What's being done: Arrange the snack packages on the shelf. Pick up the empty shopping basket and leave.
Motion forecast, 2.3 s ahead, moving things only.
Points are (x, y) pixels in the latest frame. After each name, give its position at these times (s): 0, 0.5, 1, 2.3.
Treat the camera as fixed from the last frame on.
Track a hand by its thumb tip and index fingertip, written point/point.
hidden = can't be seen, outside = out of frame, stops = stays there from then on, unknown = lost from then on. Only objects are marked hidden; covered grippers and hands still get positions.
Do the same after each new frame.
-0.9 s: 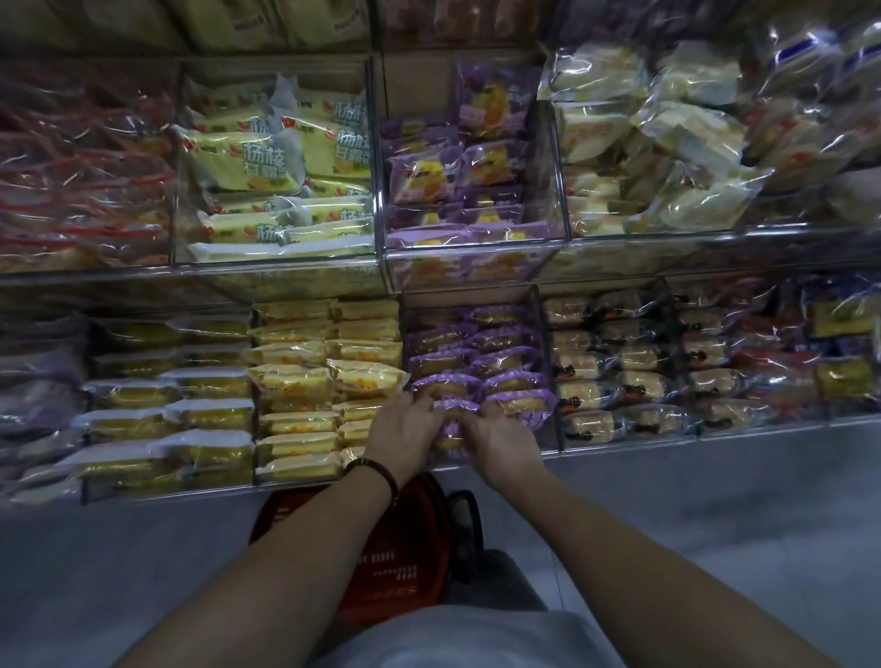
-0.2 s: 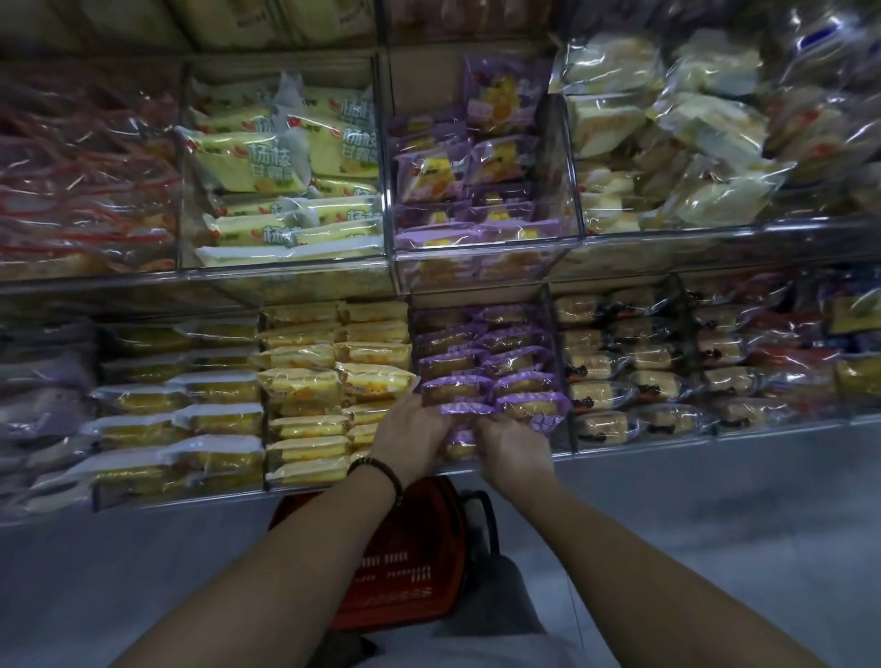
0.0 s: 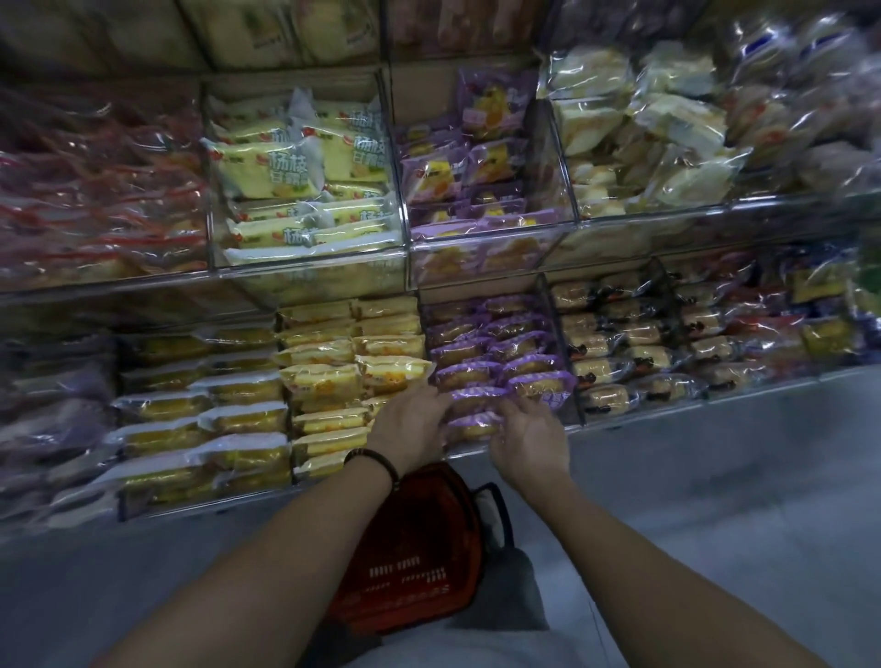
red shopping basket: (409, 551) (409, 551) (409, 551) (385, 551)
left hand: (449, 427)/(452, 410) (399, 514)/(399, 505) (338, 549)/(325, 552) (332, 541)/(335, 496)
right hand: (497, 439)/(501, 416) (414, 515)/(422, 510) (398, 548)/(415, 546) (349, 629)/(350, 637)

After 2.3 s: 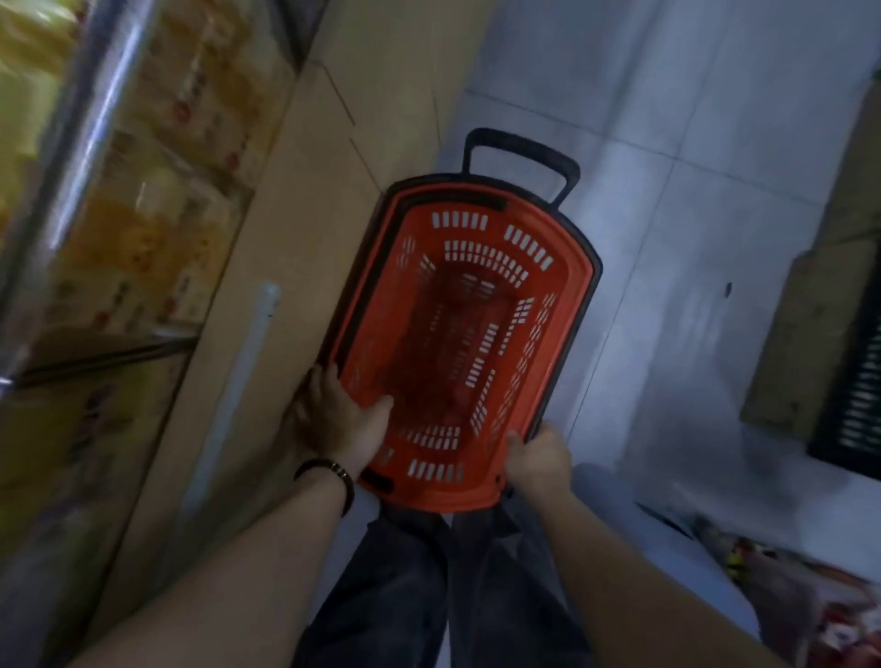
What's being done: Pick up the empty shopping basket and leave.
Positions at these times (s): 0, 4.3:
red shopping basket: (457, 344) outside
left hand: (388, 397)/(331, 363) outside
right hand: (513, 428)/(522, 432) outside

